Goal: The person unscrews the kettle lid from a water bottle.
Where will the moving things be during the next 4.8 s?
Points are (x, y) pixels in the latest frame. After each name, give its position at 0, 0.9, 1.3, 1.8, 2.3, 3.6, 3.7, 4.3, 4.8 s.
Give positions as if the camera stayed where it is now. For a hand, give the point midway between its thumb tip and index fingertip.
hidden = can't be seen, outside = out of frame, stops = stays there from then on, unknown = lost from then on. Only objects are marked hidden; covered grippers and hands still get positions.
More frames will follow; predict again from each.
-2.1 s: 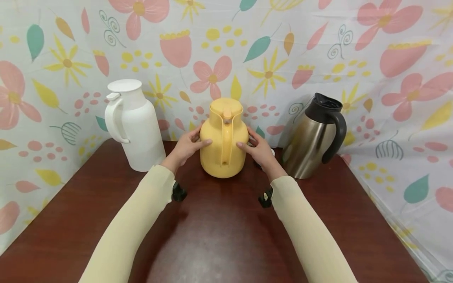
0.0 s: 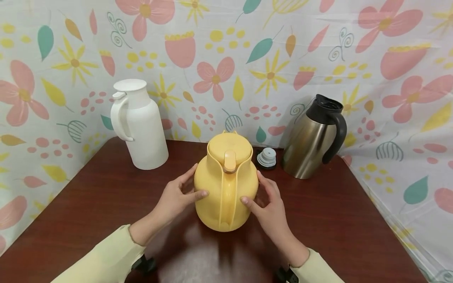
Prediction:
left hand: (210, 177) (209, 178) (209, 178) (209, 178) (209, 179) (246, 153) (247, 153) (248, 152) (241, 148)

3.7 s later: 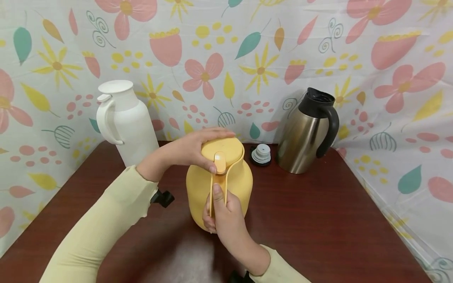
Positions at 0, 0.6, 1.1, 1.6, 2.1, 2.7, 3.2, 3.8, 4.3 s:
left hand: (236, 151) (238, 151) (230, 147) (234, 146) (231, 145) (226, 139) (231, 146) (220, 139) (226, 136)

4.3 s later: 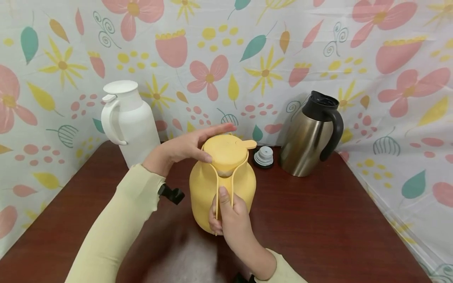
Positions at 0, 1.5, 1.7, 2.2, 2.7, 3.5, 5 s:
left hand: (232, 139) (232, 144) (233, 144) (229, 145) (218, 134) (225, 146) (227, 145)

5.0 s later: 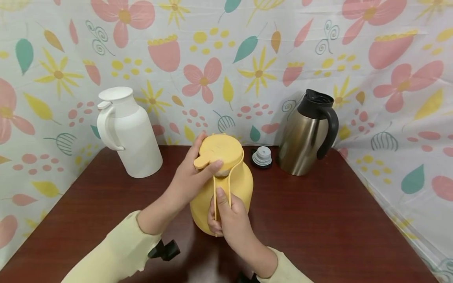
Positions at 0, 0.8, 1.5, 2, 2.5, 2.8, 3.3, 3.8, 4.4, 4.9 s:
left hand: (221, 146) (217, 135) (224, 144) (218, 141) (233, 145) (230, 145) (218, 136) (229, 142) (224, 145) (220, 140)

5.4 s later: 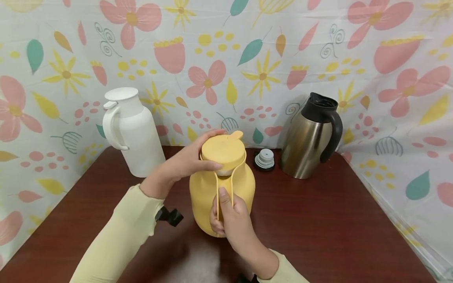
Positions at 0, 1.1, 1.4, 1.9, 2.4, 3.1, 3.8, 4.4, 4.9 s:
left hand: (233, 146) (228, 147) (229, 147) (219, 150) (219, 134) (218, 146) (226, 142) (225, 145) (210, 141)

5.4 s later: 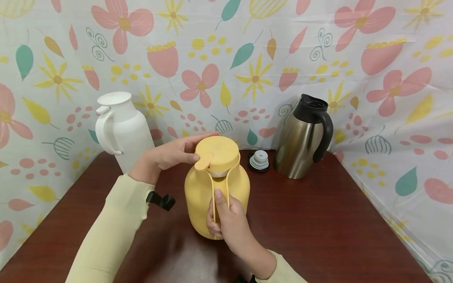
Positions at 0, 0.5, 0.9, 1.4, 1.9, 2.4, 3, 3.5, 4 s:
yellow kettle lid: (217, 152) (217, 152) (216, 152) (216, 152) (215, 150) (213, 149) (211, 144) (207, 141) (195, 135)
left hand: (218, 144) (217, 148) (214, 145) (224, 149) (223, 147) (216, 142) (211, 139) (205, 135) (198, 139)

